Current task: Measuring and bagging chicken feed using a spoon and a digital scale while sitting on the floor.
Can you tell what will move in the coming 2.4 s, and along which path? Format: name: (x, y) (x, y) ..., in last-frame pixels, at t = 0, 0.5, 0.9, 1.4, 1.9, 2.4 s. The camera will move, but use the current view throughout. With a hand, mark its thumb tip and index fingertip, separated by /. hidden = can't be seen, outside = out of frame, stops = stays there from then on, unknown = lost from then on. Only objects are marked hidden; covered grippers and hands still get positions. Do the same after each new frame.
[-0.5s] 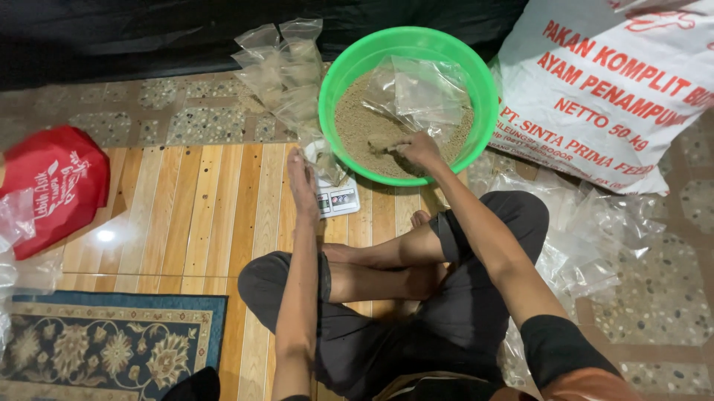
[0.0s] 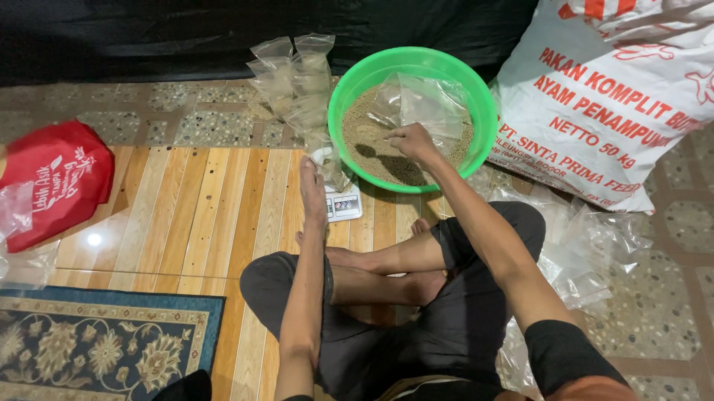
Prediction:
metal spoon: (380, 138) (331, 136) (337, 146) (345, 146) (391, 157) (394, 155)
left hand: (307, 160)/(306, 154) (305, 159)/(303, 155) (304, 156)/(304, 153) (318, 144)/(307, 144) (321, 144)/(319, 149) (336, 148)/(328, 136)
right hand: (387, 144)/(383, 138) (347, 143)/(342, 139) (351, 150)/(347, 151) (361, 154)/(355, 152) (403, 166)/(397, 162) (406, 164)/(401, 159)

